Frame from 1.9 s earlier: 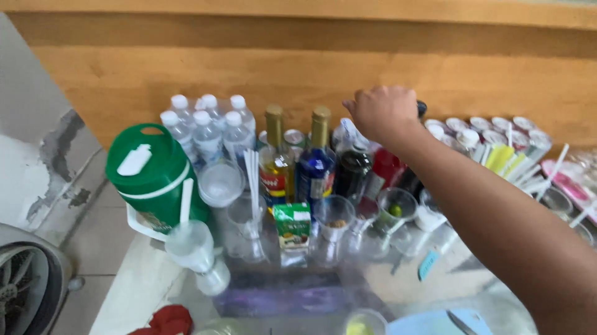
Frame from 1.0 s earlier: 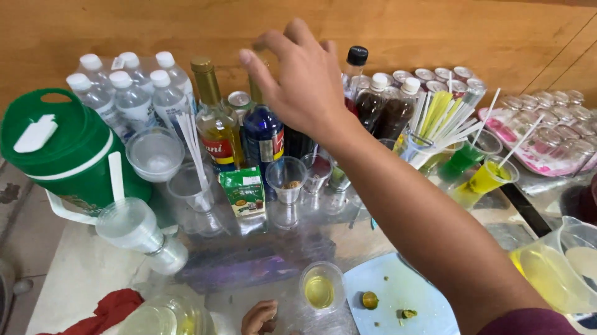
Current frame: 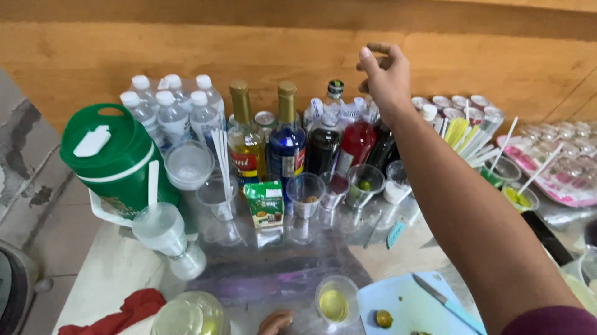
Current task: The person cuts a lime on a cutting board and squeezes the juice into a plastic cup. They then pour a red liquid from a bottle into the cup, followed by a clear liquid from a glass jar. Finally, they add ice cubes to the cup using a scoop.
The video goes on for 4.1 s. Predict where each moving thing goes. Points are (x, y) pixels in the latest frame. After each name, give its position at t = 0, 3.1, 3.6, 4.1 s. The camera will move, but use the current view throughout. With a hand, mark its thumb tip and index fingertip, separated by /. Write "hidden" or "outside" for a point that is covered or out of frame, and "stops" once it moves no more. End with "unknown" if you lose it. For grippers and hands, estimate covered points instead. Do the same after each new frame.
red syrup bottle: (355, 144) hidden hidden outside
black bottle cap: hidden (390, 305) (401, 314) (402, 315)
right hand: (364, 49)/(369, 48) (389, 303)/(383, 263) (400, 312)/(395, 285) (402, 313)/(397, 286)

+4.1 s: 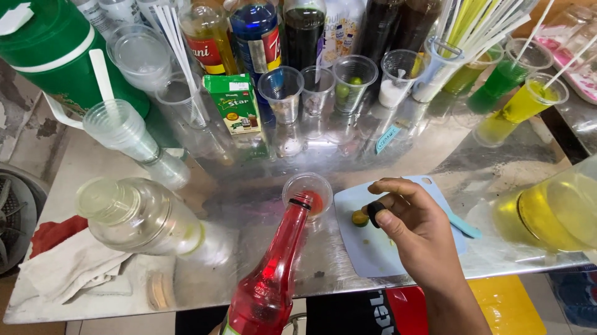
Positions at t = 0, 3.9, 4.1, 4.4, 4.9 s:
red syrup bottle: (266, 288) outside (350, 28) stops
black bottle cap: (377, 213) outside outside stops
left hand: (266, 277)/(282, 273) (238, 253)/(231, 223) (256, 269)/(230, 229) (231, 326)/(222, 253) (17, 294)/(5, 263)
right hand: (377, 212)/(377, 187) outside outside outside (34, 290)/(7, 245)

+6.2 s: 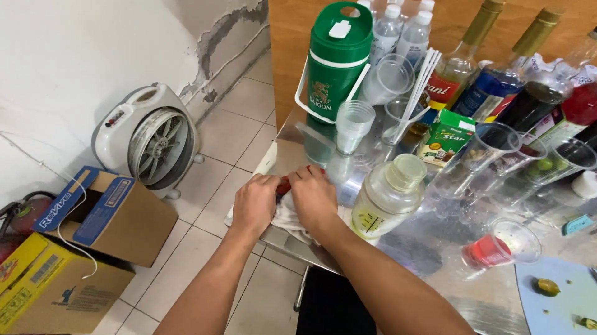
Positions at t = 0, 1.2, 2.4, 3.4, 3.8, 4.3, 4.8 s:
clear cocktail shaker body: (378, 212) (404, 195) (417, 173) stops
clear shaker strainer lid: (395, 188) (422, 170) (437, 149) stops
small clear shaker cap: (407, 172) (434, 153) (448, 133) stops
squeezed lime piece: (590, 326) (590, 326) (590, 315) (523, 235) (517, 236) (525, 234) (523, 232)
left hand: (271, 188)/(277, 191) (409, 221)/(378, 156) (501, 276)/(518, 193) (515, 236)/(529, 224) (509, 234)/(518, 228) (509, 236)/(516, 228) (514, 231)/(513, 224)
right hand: (300, 187)/(295, 182) (549, 315)/(564, 297) (589, 319)/(590, 316) (522, 247)/(533, 238) (521, 240)/(528, 228) (519, 246)/(524, 233) (514, 242)/(519, 237)

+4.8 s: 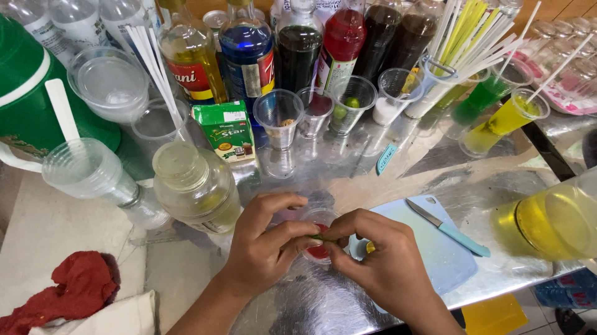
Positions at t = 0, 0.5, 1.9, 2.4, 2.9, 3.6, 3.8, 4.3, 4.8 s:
clear cocktail shaker body: (205, 203) (205, 203) (205, 203) (206, 199) (220, 213) (224, 222) (224, 228) (235, 248) (237, 252)
clear shaker strainer lid: (188, 181) (188, 181) (188, 181) (189, 178) (203, 203) (213, 213) (216, 222) (221, 232) (230, 231)
small clear shaker cap: (179, 164) (179, 164) (179, 164) (182, 159) (194, 172) (211, 192) (214, 200) (215, 214) (300, 201)
squeezed lime piece: (322, 237) (320, 240) hidden hidden hidden (435, 266) stops
left hand: (316, 237)/(314, 228) (321, 238)/(319, 239) outside/(209, 176) (252, 225)/(142, 160) (245, 236)/(185, 159) (253, 241)/(210, 200) (259, 261)/(227, 209) (268, 278)/(230, 209) (264, 282)/(223, 214)
right hand: (323, 246)/(324, 241) (322, 238)/(329, 249) (418, 229)/(422, 205) (136, 180)/(170, 131) (166, 214)/(162, 183) (169, 267)/(205, 175) (187, 273)/(204, 192) (187, 259)/(196, 205) (372, 177)/(351, 154)

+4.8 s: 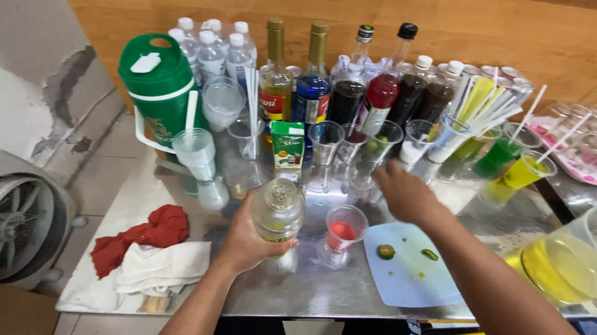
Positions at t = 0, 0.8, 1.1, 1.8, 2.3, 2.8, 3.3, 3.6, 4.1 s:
clear cocktail shaker body: (277, 226) (299, 216) (301, 224) (302, 209) (306, 195) (322, 187) (336, 188) (338, 185) (337, 190)
clear shaker strainer lid: (279, 203) (310, 192) (309, 195) (409, 187) (447, 264) (445, 270) (441, 272) stops
small clear shaker cap: (333, 190) (384, 208) stops
left hand: (295, 247)/(275, 194) (322, 240)/(297, 181) (316, 254)/(319, 201) (300, 245)/(314, 182) (297, 218)/(334, 178) (324, 188)/(355, 190) (350, 205)/(373, 203) (347, 206)/(376, 205) (348, 216)/(376, 209)
right hand: (390, 195)/(376, 176) (286, 221)/(303, 163) (295, 234)/(297, 169) (407, 204)/(417, 156) (437, 276)/(453, 236) (427, 278)/(449, 243) (420, 281)/(436, 250) stops

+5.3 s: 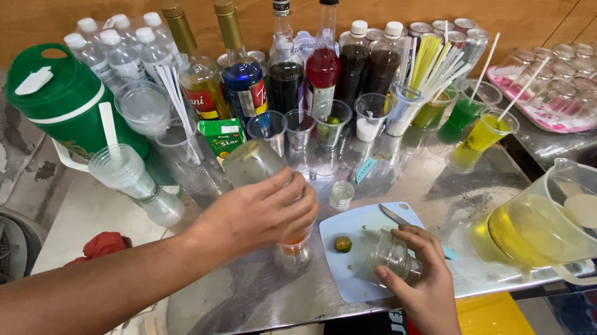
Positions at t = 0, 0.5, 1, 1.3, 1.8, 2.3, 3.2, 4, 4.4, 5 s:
clear cocktail shaker body: (269, 186) (260, 185) (255, 178) (224, 185) (191, 204) (220, 251) (240, 280) (208, 250) (239, 262) (246, 266)
clear shaker strainer lid: (395, 257) (395, 256) (399, 251) (405, 230) (395, 217) (399, 227) (388, 244) (388, 244) (388, 244) (383, 230)
left hand: (280, 201)/(311, 197) (276, 199)/(303, 194) (259, 222)/(264, 140) (254, 218)/(219, 143) (223, 228)/(187, 171) (245, 272)/(214, 218) (256, 288)/(208, 252) (246, 275)/(219, 233) (267, 286)/(227, 241) (267, 291)/(231, 240)
right hand: (378, 266)/(393, 234) (378, 265)/(391, 233) (390, 257)/(405, 226) (435, 225)/(414, 207) (380, 220)/(398, 191) (367, 237)/(378, 202) (409, 232)/(414, 204) (434, 251)/(438, 235) (376, 268)/(401, 205) (362, 247)/(387, 199)

